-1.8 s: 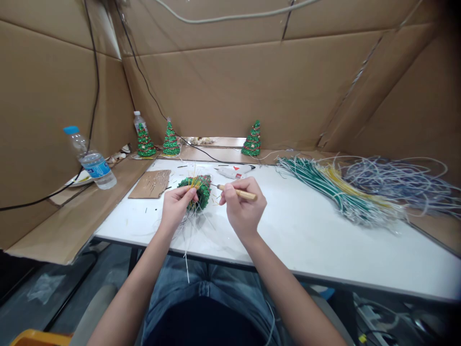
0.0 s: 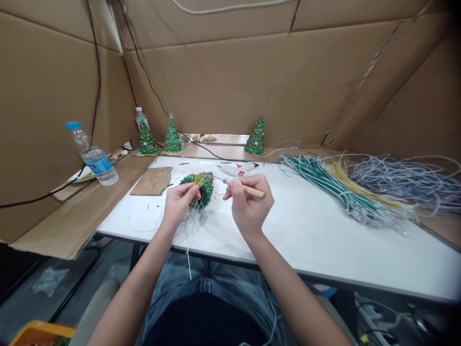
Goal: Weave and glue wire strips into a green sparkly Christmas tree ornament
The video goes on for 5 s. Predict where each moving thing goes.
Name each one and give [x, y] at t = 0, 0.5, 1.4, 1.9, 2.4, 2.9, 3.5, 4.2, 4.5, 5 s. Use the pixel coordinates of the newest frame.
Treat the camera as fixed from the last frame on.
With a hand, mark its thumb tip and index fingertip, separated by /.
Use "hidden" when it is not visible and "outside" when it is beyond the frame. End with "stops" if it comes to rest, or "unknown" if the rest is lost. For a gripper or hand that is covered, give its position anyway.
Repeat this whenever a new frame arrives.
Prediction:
wooden-handled awl: [247, 189] [247, 189] [247, 189] [247, 189] [246, 188] [246, 189] [248, 191] [262, 198] [229, 174] [222, 164]
right hand: [235, 180]/[238, 187] [235, 180]/[238, 187] [235, 179]/[239, 186] [236, 179]/[239, 186] [235, 179]/[238, 187] [236, 178]/[238, 186] [237, 180]/[238, 188] [250, 185]/[246, 196] [222, 172]/[216, 172] [206, 168]/[207, 170]

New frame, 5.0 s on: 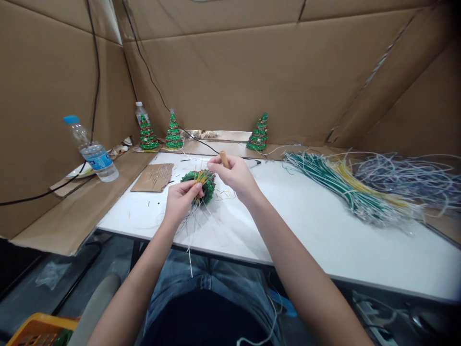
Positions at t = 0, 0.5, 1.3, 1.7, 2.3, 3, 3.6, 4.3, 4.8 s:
wooden-handled awl: [225, 161] [221, 164] [223, 168] [218, 172] [225, 166] [220, 169] [219, 170] [224, 165] [223, 168]
right hand: [208, 165]/[209, 167] [206, 169]/[208, 171] [208, 172]/[208, 174] [207, 175]/[213, 181] [213, 166]/[210, 166] [207, 168]/[208, 171] [207, 171]/[207, 174] [213, 165]/[208, 166] [209, 167]/[208, 169]

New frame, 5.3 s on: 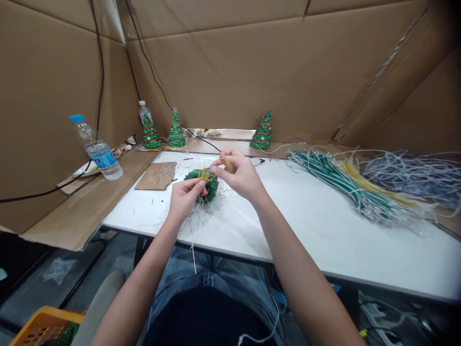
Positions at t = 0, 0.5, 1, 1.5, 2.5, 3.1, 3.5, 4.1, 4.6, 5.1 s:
wooden-handled awl: [228, 164] [226, 166] [223, 171] [227, 167] [222, 171] [222, 172] [225, 170] stops

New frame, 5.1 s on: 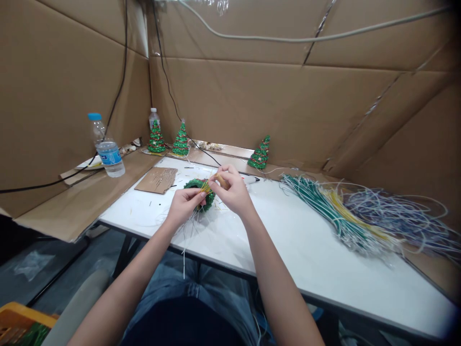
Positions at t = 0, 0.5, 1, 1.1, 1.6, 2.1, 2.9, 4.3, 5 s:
wooden-handled awl: [223, 181] [223, 181] [223, 180] [223, 181] [223, 181] [227, 177] [230, 174] [226, 180] [222, 181]
right hand: [210, 181]/[209, 184] [211, 181]/[209, 183] [210, 180]/[210, 183] [210, 180]/[210, 183] [210, 180]/[209, 183] [213, 176]/[211, 175] [216, 171]/[216, 174] [211, 178]/[211, 181] [212, 179]/[209, 178]

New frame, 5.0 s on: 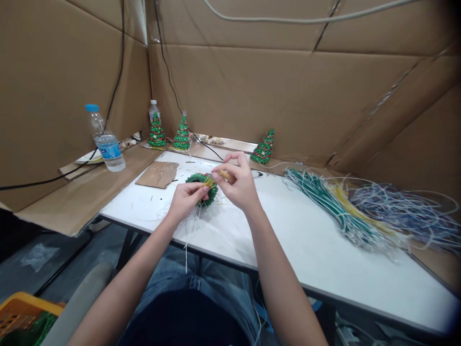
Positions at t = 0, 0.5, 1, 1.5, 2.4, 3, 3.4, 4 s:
wooden-handled awl: [225, 175] [224, 174] [223, 175] [226, 174] [196, 179] [221, 171] [216, 176] [241, 166]
green sparkly tree ornament with yellow wire strips: [203, 187] [203, 187] [202, 187] [202, 187] [201, 199] [201, 187] stops
right hand: [215, 174]/[212, 172] [214, 175]/[213, 177] [214, 175]/[214, 180] [216, 172]/[212, 177] [192, 182]/[192, 184] [212, 176]/[213, 179] [213, 180]/[213, 183] [233, 173]/[228, 173]

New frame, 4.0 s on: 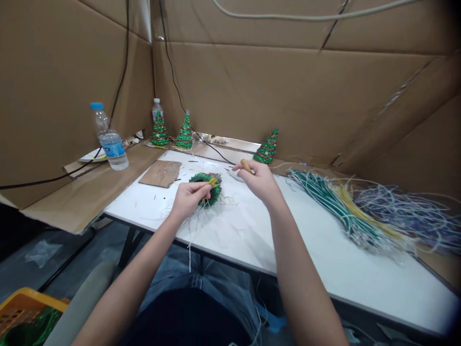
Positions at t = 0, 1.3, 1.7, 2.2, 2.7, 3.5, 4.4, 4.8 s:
wooden-handled awl: [246, 166] [231, 177] [233, 176] [243, 188] [234, 200] [239, 206] stops
right hand: [238, 173]/[233, 173] [226, 180]/[220, 179] [226, 179]/[221, 178] [238, 188]/[238, 196] [233, 205]/[229, 201] [219, 191]/[217, 186] [222, 183]/[220, 186] [224, 186]/[224, 191]

